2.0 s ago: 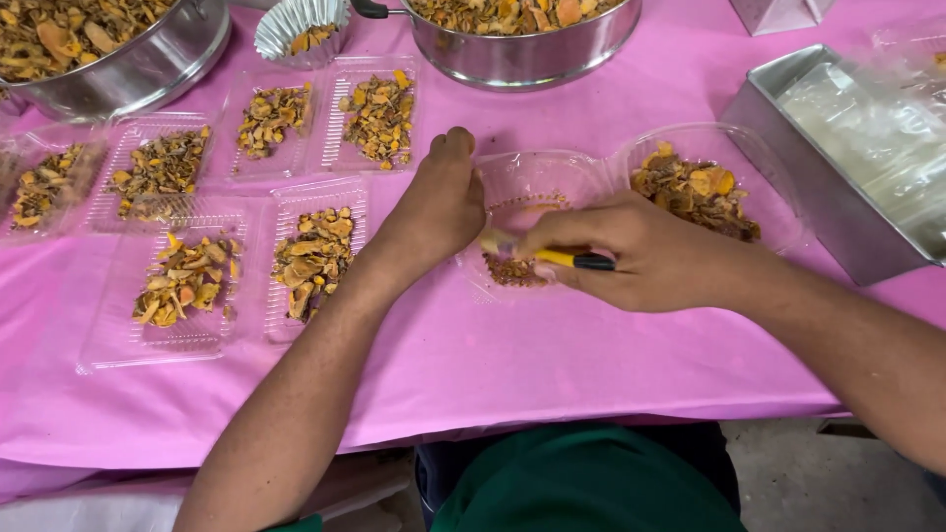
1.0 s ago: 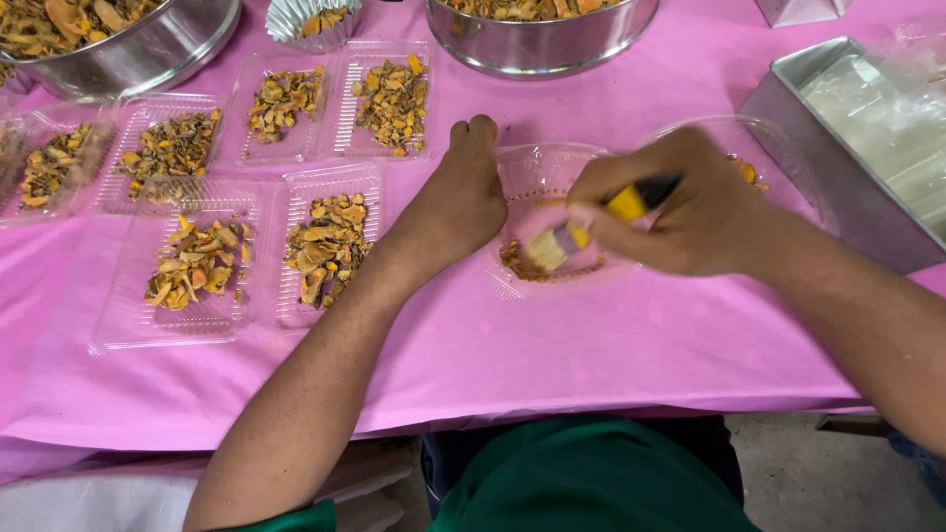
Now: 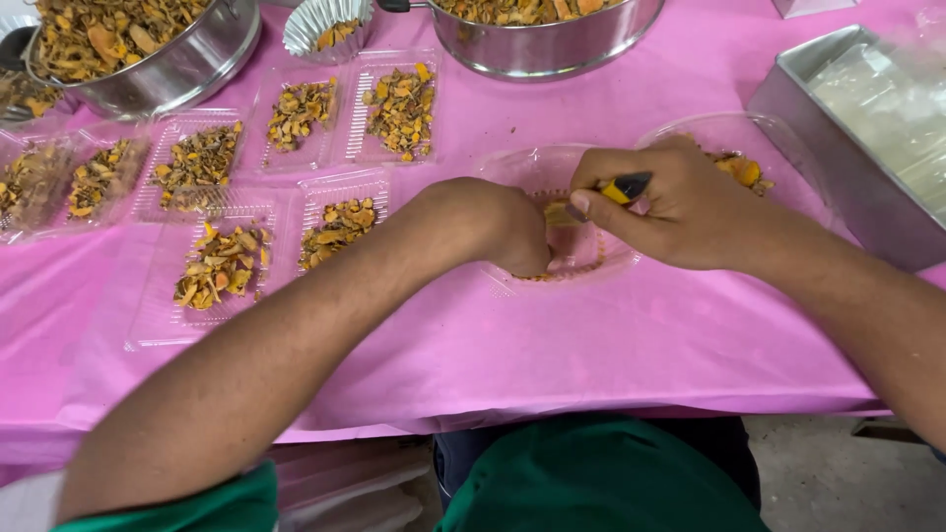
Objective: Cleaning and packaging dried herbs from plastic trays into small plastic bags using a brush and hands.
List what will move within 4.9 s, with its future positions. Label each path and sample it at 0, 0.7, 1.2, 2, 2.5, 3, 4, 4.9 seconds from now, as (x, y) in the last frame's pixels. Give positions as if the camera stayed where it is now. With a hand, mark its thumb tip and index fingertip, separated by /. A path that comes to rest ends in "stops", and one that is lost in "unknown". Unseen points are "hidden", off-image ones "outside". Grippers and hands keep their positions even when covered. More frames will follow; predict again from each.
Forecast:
yellow-handled brush: (597, 199) (589, 208) (582, 215) (671, 180) (671, 164) (644, 198) (612, 194) (581, 217)
clear hinged clamshell container: (628, 199) (628, 199) (628, 199) (628, 199) (628, 199) (628, 199) (628, 199) (628, 178)
left hand: (534, 257)/(520, 254) (508, 268)/(501, 251) (509, 265)/(506, 257) (513, 181)/(504, 190) (498, 148)/(471, 173) (515, 130)/(501, 154) (509, 131)/(506, 116) (500, 157)/(505, 146)
right hand: (577, 197)/(581, 214) (586, 215)/(552, 221) (582, 225)/(547, 224) (667, 173)/(639, 167) (676, 143)/(651, 141) (646, 196)/(627, 186) (598, 199)/(588, 193) (576, 234)/(548, 227)

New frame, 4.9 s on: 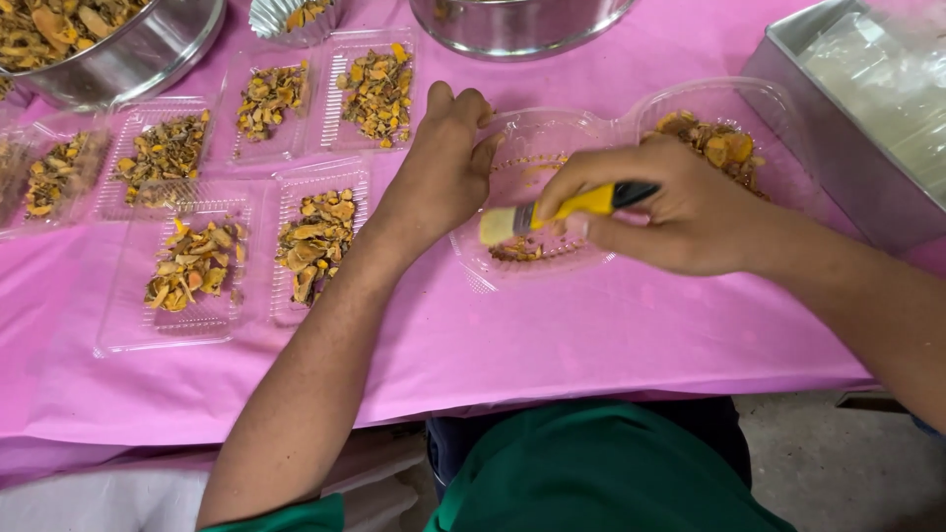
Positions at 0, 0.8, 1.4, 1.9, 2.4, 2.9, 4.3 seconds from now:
yellow-handled brush: (569, 208) (599, 176) (623, 163) (609, 175) (613, 176) (664, 86) (627, 241)
clear hinged clamshell container: (618, 166) (596, 187) (620, 186) (620, 187) (607, 184) (605, 165) (598, 181)
left hand: (485, 145)/(489, 134) (496, 155)/(488, 134) (537, 254)/(543, 255) (552, 263)/(538, 276) (548, 268)/(541, 262) (539, 142)/(537, 161) (687, 62)/(683, 28)
right hand: (564, 226)/(535, 219) (591, 166)/(590, 184) (601, 166)/(607, 183) (602, 174)/(615, 195) (594, 179)/(610, 201) (675, 52)/(657, 73) (605, 255)/(594, 245)

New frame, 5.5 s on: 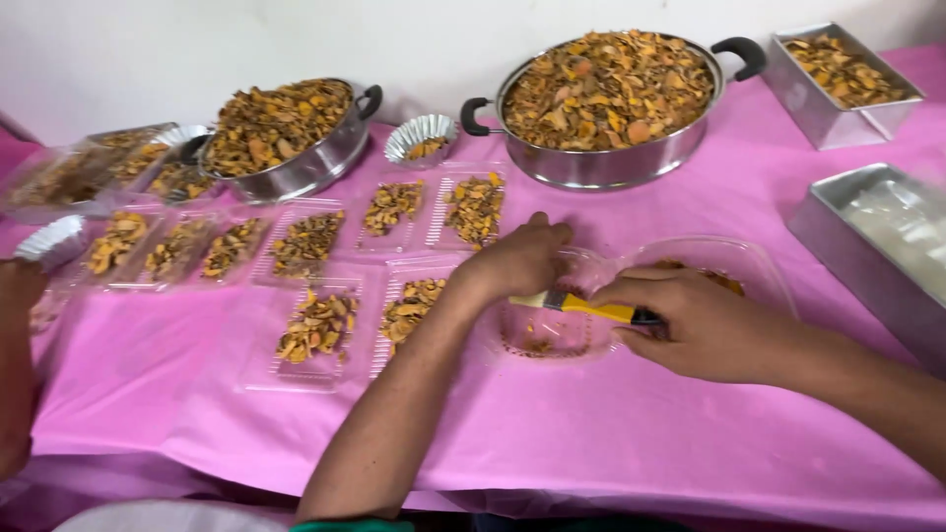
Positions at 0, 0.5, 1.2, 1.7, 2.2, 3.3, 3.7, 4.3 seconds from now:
yellow-handled brush: (585, 306) (618, 315) stops
clear hinged clamshell container: (613, 296) (621, 295) (646, 309) stops
small clear plastic bag: hidden outside outside (661, 165) (677, 158) (640, 216) (673, 242) (655, 230)
left hand: (559, 266)/(565, 255) (557, 287)/(579, 267) (637, 232)/(624, 221) (602, 151)/(601, 180) (602, 177)/(592, 168) (657, 219)/(647, 252) (687, 240)/(671, 268) (657, 255)/(639, 278)
right hand: (619, 330)/(587, 310) (935, 277)/outside outside (714, 209)/(713, 157) (725, 195)/(721, 196) (660, 273)/(680, 224) (706, 242)/(696, 222) (691, 252)/(675, 265)

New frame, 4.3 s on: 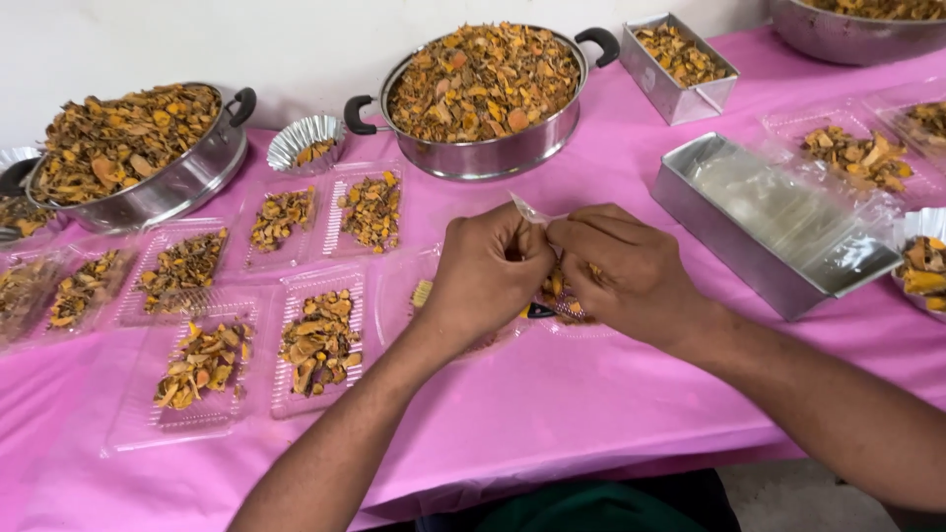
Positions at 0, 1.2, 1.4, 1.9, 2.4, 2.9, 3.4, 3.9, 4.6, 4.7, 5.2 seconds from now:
yellow-handled brush: (532, 310) (532, 310) (532, 310) (532, 310) (532, 310) (532, 310) (532, 310) (532, 310) (532, 310) (483, 300) (496, 312)
small clear plastic bag: (534, 219) (547, 212) (541, 202) (539, 193) (549, 193) (564, 204) (579, 200) (576, 215) (483, 171) (488, 174) (520, 213)
left hand: (540, 242)/(527, 267) (543, 259)/(533, 276) (537, 254)/(535, 278) (504, 205)/(495, 171) (493, 178)/(492, 204) (605, 271)/(564, 146) (596, 241)/(579, 206) (606, 263)/(571, 216) (496, 208)/(472, 174) (500, 212)/(485, 173) (550, 248)/(536, 184)
right hand: (568, 237)/(555, 250) (591, 229)/(605, 258) (574, 234)/(568, 256) (614, 197)/(592, 208) (610, 204)/(584, 182) (577, 213)/(550, 205) (595, 203)/(573, 185) (575, 226)/(551, 214) (530, 285)/(524, 279) (526, 321)/(505, 294) (573, 259)/(564, 241)

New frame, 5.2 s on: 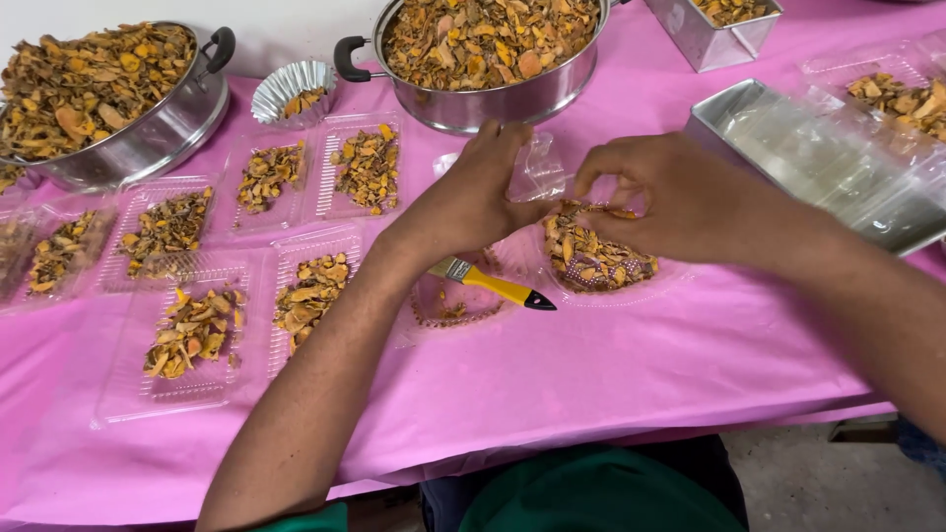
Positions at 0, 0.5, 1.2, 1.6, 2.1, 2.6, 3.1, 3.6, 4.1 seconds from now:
small clear plastic bag: (529, 168) (534, 170) (532, 176) (574, 194) (590, 184) (573, 172) (541, 174) (547, 179) (587, 194)
portion of dried orange herb slices: (597, 251) (597, 251) (604, 235) (618, 230) (615, 227) (611, 242) (590, 243) (610, 246) (627, 248)
left hand: (562, 209)/(548, 135) (560, 218)/(542, 139) (564, 216)/(541, 175) (603, 245)/(587, 185) (626, 223)/(586, 187) (613, 198)/(574, 145) (568, 205)/(539, 142) (583, 212)/(539, 176) (622, 228)/(586, 195)
right hand: (588, 220)/(579, 201) (601, 254)/(576, 204) (607, 227)/(599, 219) (632, 210)/(610, 194) (605, 186)/(613, 158) (601, 163)/(609, 201) (582, 270)/(568, 226) (605, 224)/(598, 219) (616, 188)/(604, 180)

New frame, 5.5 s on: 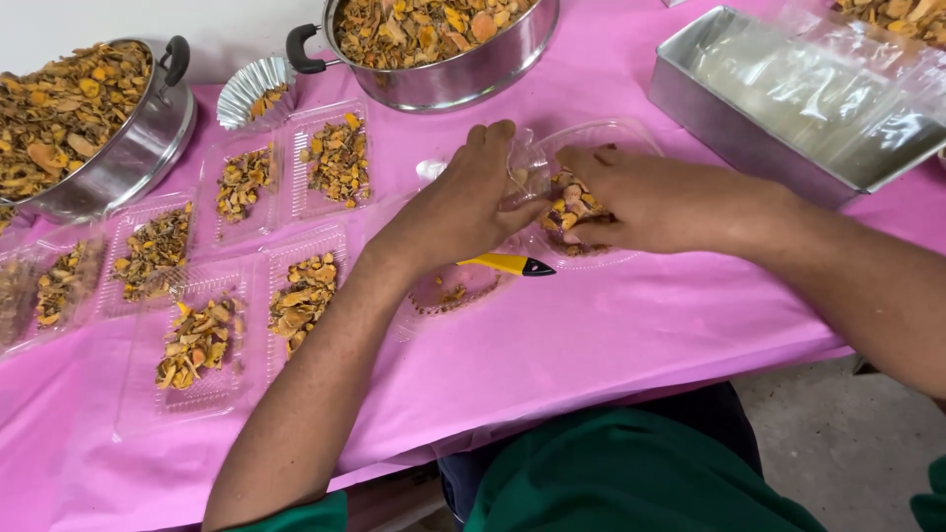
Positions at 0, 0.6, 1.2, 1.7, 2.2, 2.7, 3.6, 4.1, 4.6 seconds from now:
small clear plastic bag: (520, 168) (519, 172) (519, 170) (521, 173) (523, 173) (534, 167) (534, 168) (533, 160) (504, 205)
portion of dried orange herb slices: (578, 211) (584, 214) (585, 225) (575, 230) (587, 225) (562, 145) (540, 149) (539, 149) (508, 197)
left hand: (554, 207)/(519, 168) (544, 210)/(511, 139) (551, 212)/(514, 172) (545, 212)/(513, 139) (542, 210)/(516, 142) (574, 193)/(529, 164) (563, 173)/(526, 134) (516, 133)/(526, 118) (501, 115)/(480, 156)
right hand: (571, 239)/(554, 160) (589, 248)/(576, 180) (608, 220)/(529, 213) (567, 262)/(573, 243) (589, 224)/(551, 219) (564, 156)/(547, 138) (577, 146)/(534, 132) (568, 120)/(530, 92) (563, 167)/(520, 134)

